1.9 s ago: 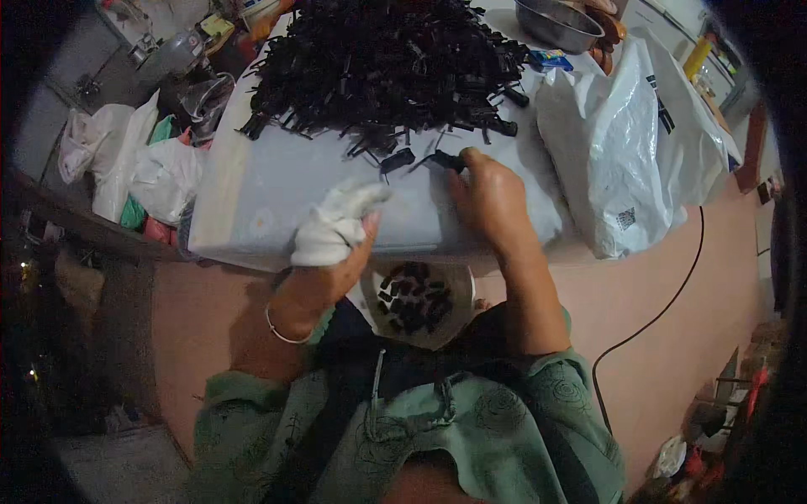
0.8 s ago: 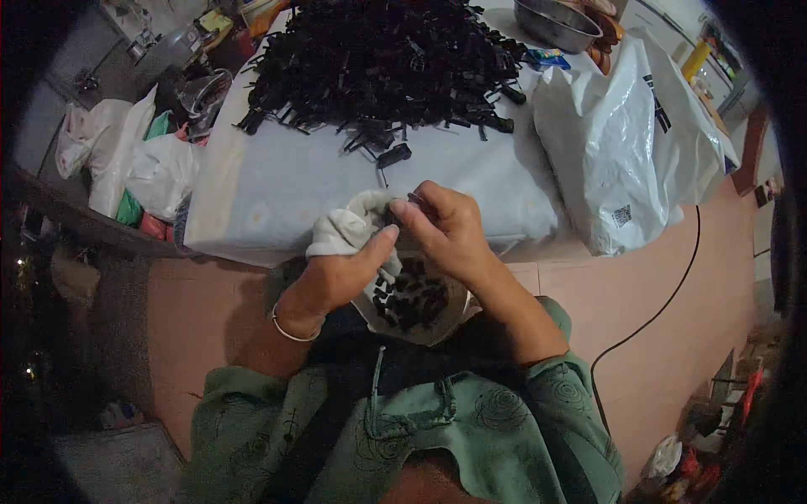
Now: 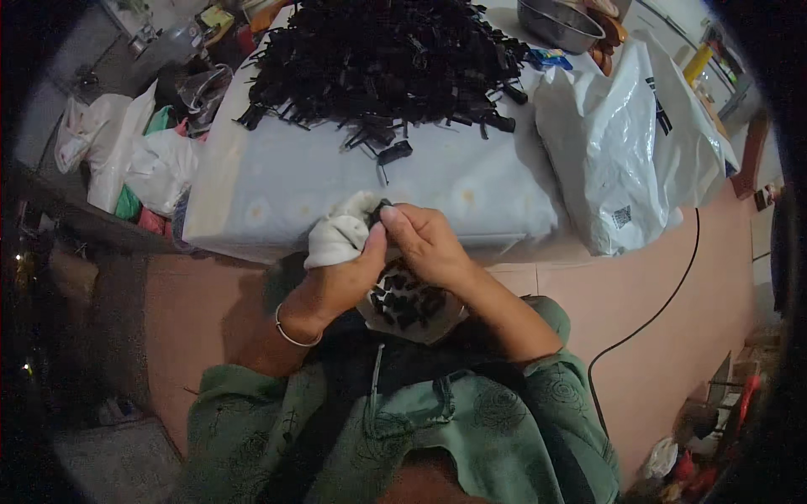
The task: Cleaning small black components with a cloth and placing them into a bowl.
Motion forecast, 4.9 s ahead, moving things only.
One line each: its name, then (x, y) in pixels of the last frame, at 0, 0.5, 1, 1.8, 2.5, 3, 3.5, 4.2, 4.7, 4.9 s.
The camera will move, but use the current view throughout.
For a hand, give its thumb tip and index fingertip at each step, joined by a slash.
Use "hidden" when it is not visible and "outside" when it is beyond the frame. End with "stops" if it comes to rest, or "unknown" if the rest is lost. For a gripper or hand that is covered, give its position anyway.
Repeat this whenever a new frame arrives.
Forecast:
white cloth: (342, 232) (334, 223) (342, 228) (350, 251) (317, 201) (342, 213) (347, 226) (346, 231) (335, 252) (306, 246)
small black plastic component: (381, 212) (361, 201) (371, 213) (383, 235) hidden hidden hidden hidden hidden hidden
small black plastic component: (395, 152) (395, 152) (395, 152) (395, 152) (381, 163) (385, 201) (385, 204) (380, 206) (374, 221) (344, 230)
left hand: (381, 226)/(378, 204) (365, 213)/(361, 191) (378, 233)/(385, 204) (391, 253)/(389, 248) (354, 192)/(354, 170) (384, 217)/(387, 193) (384, 219)/(382, 195) (379, 218)/(378, 194) (373, 236)/(369, 204) (351, 243)/(345, 214)
right hand: (385, 212)/(380, 232) (394, 227)/(394, 212) (383, 224)/(395, 232) (403, 219)/(424, 230) (401, 200)/(402, 191) (393, 194)/(405, 198) (387, 203)/(394, 223) (387, 202)/(390, 226) (377, 220)/(384, 245) (376, 238)/(381, 249)

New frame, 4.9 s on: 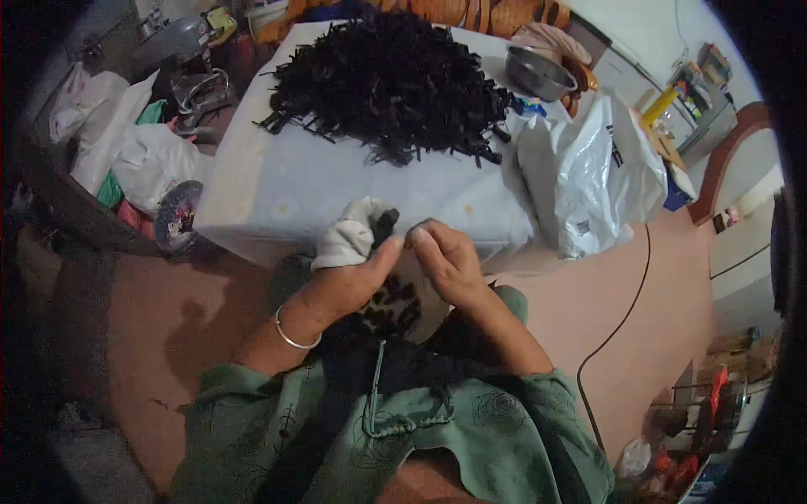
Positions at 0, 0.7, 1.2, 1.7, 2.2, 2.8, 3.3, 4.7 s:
white cloth: (349, 236) (292, 252) (333, 253) (370, 253) (371, 261) (381, 237) (644, 317) (353, 202)
small black plastic component: (385, 224) (315, 239) (359, 238) (396, 239) hidden hidden hidden hidden
small black plastic component: hidden hidden hidden hidden hidden (462, 189) (461, 184) (472, 171)
left hand: (389, 235)/(387, 212) (327, 263)/(344, 245) (362, 255)/(358, 246) (401, 256)/(403, 245) (392, 270)/(408, 244) (425, 247)/(436, 239) (674, 412)/(675, 373) (382, 204)/(387, 198)
right hand: (407, 234)/(406, 245) (333, 240)/(345, 237) (364, 246)/(376, 262) (397, 249)/(404, 266) (492, 161)/(499, 154) (475, 198)/(481, 183) (487, 195)/(490, 188) (477, 183)/(479, 188)

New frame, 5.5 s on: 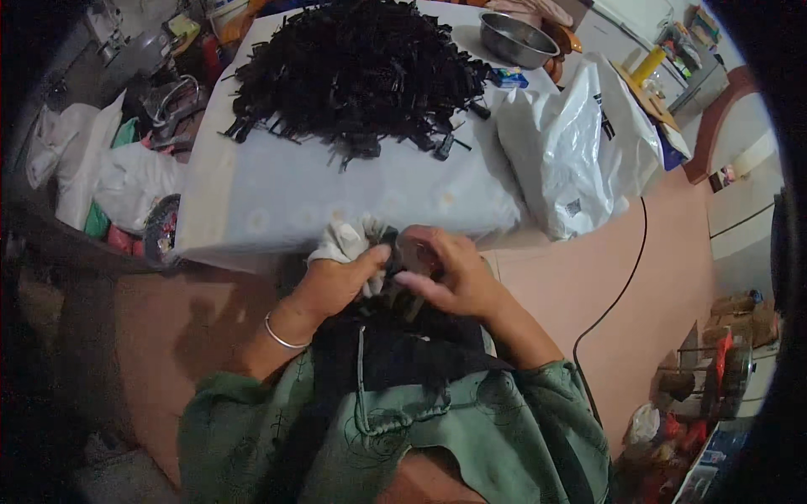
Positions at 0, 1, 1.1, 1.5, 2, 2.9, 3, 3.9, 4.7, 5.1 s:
white cloth: (344, 244) (343, 267) (343, 264) (355, 278) (338, 265) (348, 269) (353, 270) (350, 275) (328, 270) (329, 250)
small black plastic component: (390, 242) (388, 257) (389, 255) (390, 263) (366, 244) (377, 263) (384, 268) (375, 266) hidden hidden
small black plastic component: hidden hidden hidden hidden hidden hidden hidden hidden (367, 156) (406, 146)
left hand: (385, 249)/(389, 238) (386, 270)/(387, 246) (385, 270)/(387, 246) (387, 275)/(389, 251) (371, 258)/(372, 244) (376, 273)/(391, 263) (382, 279)/(396, 268) (374, 277)/(385, 258) (359, 273)/(363, 251) (356, 242)/(364, 236)
right hand: (403, 269)/(404, 235) (400, 262)/(408, 275) (403, 261)/(411, 273) (391, 265)/(393, 290) (404, 273)/(402, 261) (405, 290)/(411, 290) (400, 285)/(407, 286) (384, 275)/(388, 289) (370, 171)/(386, 162) (407, 162)/(408, 165)

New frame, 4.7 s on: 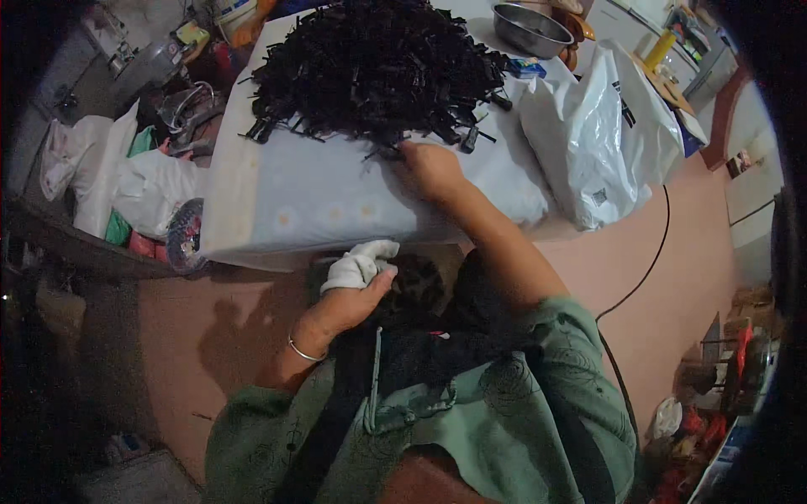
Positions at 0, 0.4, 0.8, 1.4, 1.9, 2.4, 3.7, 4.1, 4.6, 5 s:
white cloth: (358, 266) (358, 245) (362, 237) (350, 246) (353, 259) (353, 264) (360, 257) (367, 265) (367, 262) (358, 251)
small black plastic component: (392, 151) (431, 140) (399, 172) (393, 228) (394, 234) (388, 242) (386, 246) (388, 252) (391, 249) hidden
left hand: (389, 268)/(393, 246) (386, 237)/(393, 230) (370, 217)/(385, 216) (388, 243)/(391, 228) (393, 250)/(387, 228) (386, 257)/(380, 233) (391, 263)/(398, 243) (393, 264)/(397, 247) (396, 263)/(400, 245) (396, 254)/(393, 227)
right hand: (396, 166)/(411, 156) (433, 155)/(433, 159) (411, 188)/(408, 172) (395, 256)/(405, 236) (398, 243)/(410, 253) (389, 246)/(394, 263) (397, 257)/(405, 267) (392, 257)/(395, 273) (391, 254)/(392, 270) (420, 177)/(428, 168)

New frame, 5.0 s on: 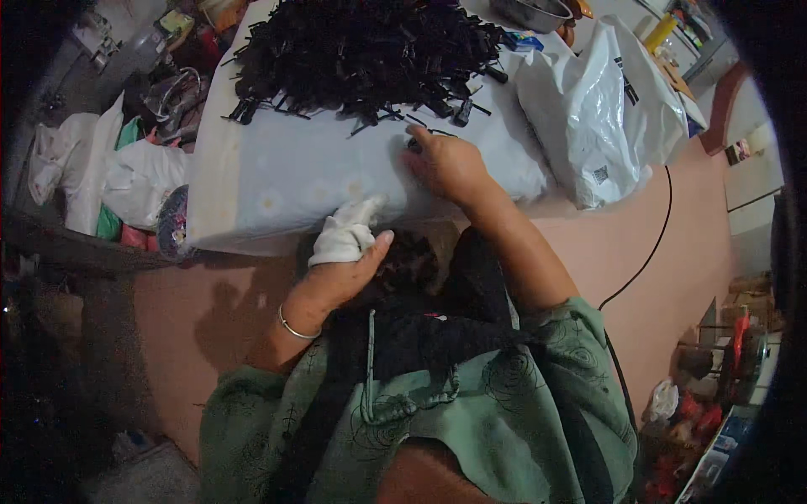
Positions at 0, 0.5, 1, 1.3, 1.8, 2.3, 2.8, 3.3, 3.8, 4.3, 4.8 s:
white cloth: (345, 232) (332, 219) (341, 236) (340, 238) (354, 252) (354, 253) (337, 231) (344, 233) (344, 238) (324, 231) (324, 205)
small black plastic component: (415, 144) (360, 222) (391, 222) (382, 222) (382, 234) (382, 234) (360, 213) (373, 225) (368, 224) hidden hidden
small black plastic component: hidden hidden hidden hidden hidden hidden hidden hidden hidden (376, 135) (364, 186)
left hand: (386, 234)/(381, 205) (363, 209)/(374, 204) (387, 233)/(384, 208) (389, 237)/(386, 217) (383, 241)/(381, 217) (385, 243)/(380, 215) (369, 222)/(369, 210) (377, 237)/(384, 215) (377, 239)/(376, 213) (361, 223)/(360, 208) (363, 193)/(357, 174)
right hand: (410, 153)/(418, 143) (395, 233)/(385, 228) (385, 254)/(395, 235) (396, 229)/(408, 237) (383, 230)/(384, 249) (383, 229)/(385, 252) (396, 242)/(396, 237) (390, 232)/(400, 240) (377, 213)/(383, 225) (400, 154)/(402, 148) (397, 216)/(390, 204)

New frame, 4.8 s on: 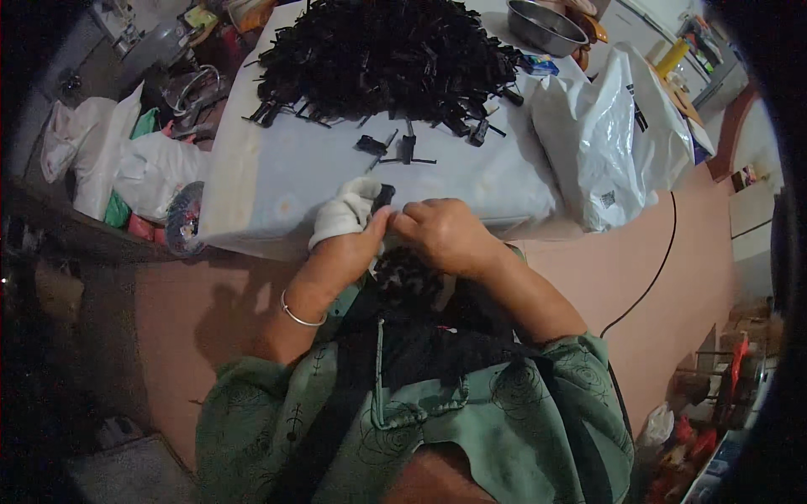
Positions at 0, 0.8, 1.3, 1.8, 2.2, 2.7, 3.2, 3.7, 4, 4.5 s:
white cloth: (343, 213) (356, 245) (346, 229) (363, 249) (362, 243) (335, 228) (360, 193) (356, 225) (363, 235) (361, 228)
small black plastic component: (383, 198) (395, 226) (380, 217) (393, 233) (388, 229) hidden hidden hidden hidden hidden
small black plastic component: (406, 149) (406, 149) (406, 149) (406, 149) (406, 149) (414, 152) (394, 178) (396, 215) (403, 220) (394, 217)
left hand: (382, 205)/(377, 186) (394, 240)/(394, 222) (391, 233)/(384, 215) (396, 248)/(397, 221) (388, 248)/(390, 227) (373, 217)/(369, 198) (399, 193)/(396, 169) (400, 225)/(397, 209) (401, 232)/(401, 212) (391, 229)/(390, 204)
right hand: (413, 229)/(407, 217) (398, 228)/(403, 245) (406, 235)/(402, 238) (403, 239)/(408, 244) (394, 240)/(400, 251) (431, 175)/(436, 167) (428, 217)/(424, 205) (410, 217)/(417, 229) (406, 225)/(400, 236) (412, 233)/(414, 232)

